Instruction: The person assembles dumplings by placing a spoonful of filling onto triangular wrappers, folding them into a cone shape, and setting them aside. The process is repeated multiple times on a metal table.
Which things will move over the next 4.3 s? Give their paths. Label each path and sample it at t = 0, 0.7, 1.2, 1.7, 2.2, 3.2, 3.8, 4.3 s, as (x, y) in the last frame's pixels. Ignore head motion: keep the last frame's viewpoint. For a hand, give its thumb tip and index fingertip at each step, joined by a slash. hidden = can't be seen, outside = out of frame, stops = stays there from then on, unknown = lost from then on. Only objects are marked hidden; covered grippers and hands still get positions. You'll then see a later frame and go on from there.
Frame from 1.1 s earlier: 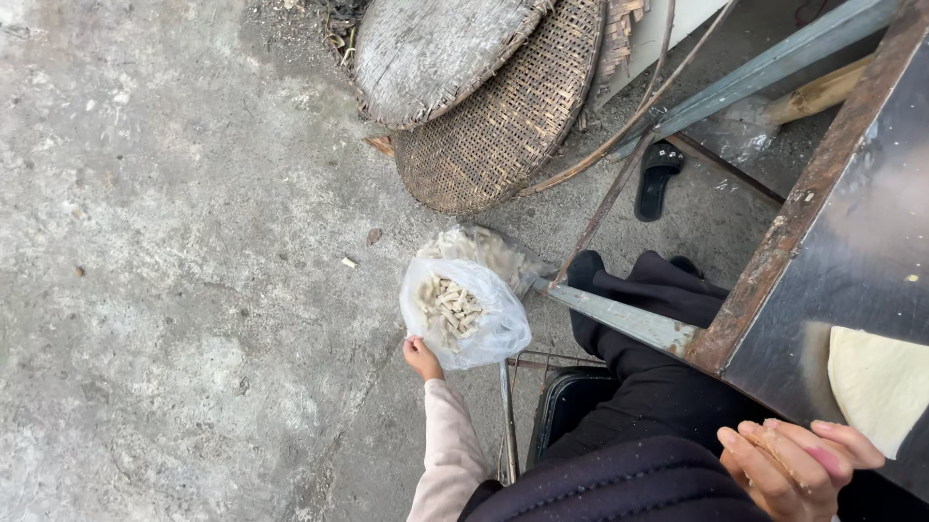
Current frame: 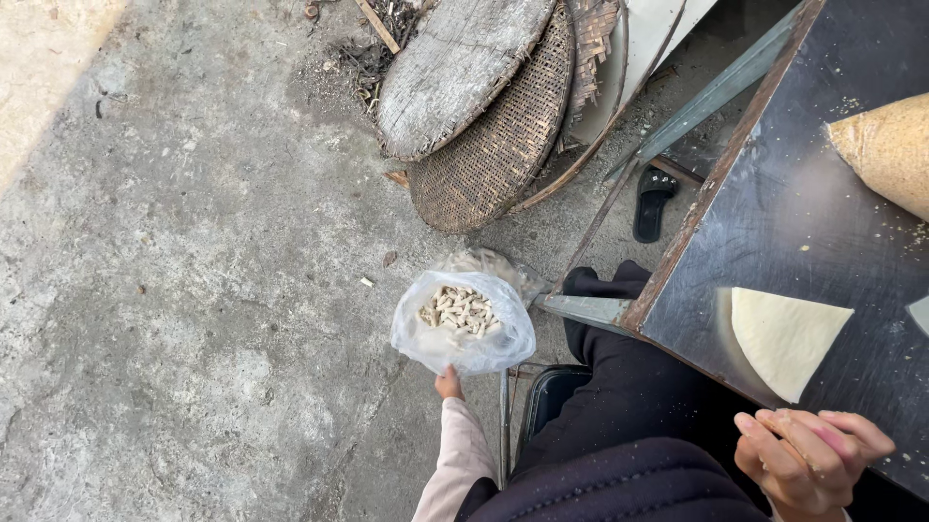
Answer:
white plastic bag of dumplings: (462, 322) (483, 337) (538, 447) stops
thin pale triangular wrapper: hidden hidden hidden hidden hidden (820, 340) (916, 332) outside
left hand: (441, 342)/(440, 343) (455, 363)/(456, 374) (510, 437)/(507, 419) (688, 434)/(693, 399) (718, 428)/(717, 373) (795, 363)/(792, 345) (788, 407)/(823, 374) (886, 434)/(891, 403)
right hand: (749, 422)/(743, 430) outside (845, 395)/(859, 367) (821, 332)/(822, 329) outside (862, 374)/(821, 361) outside outside

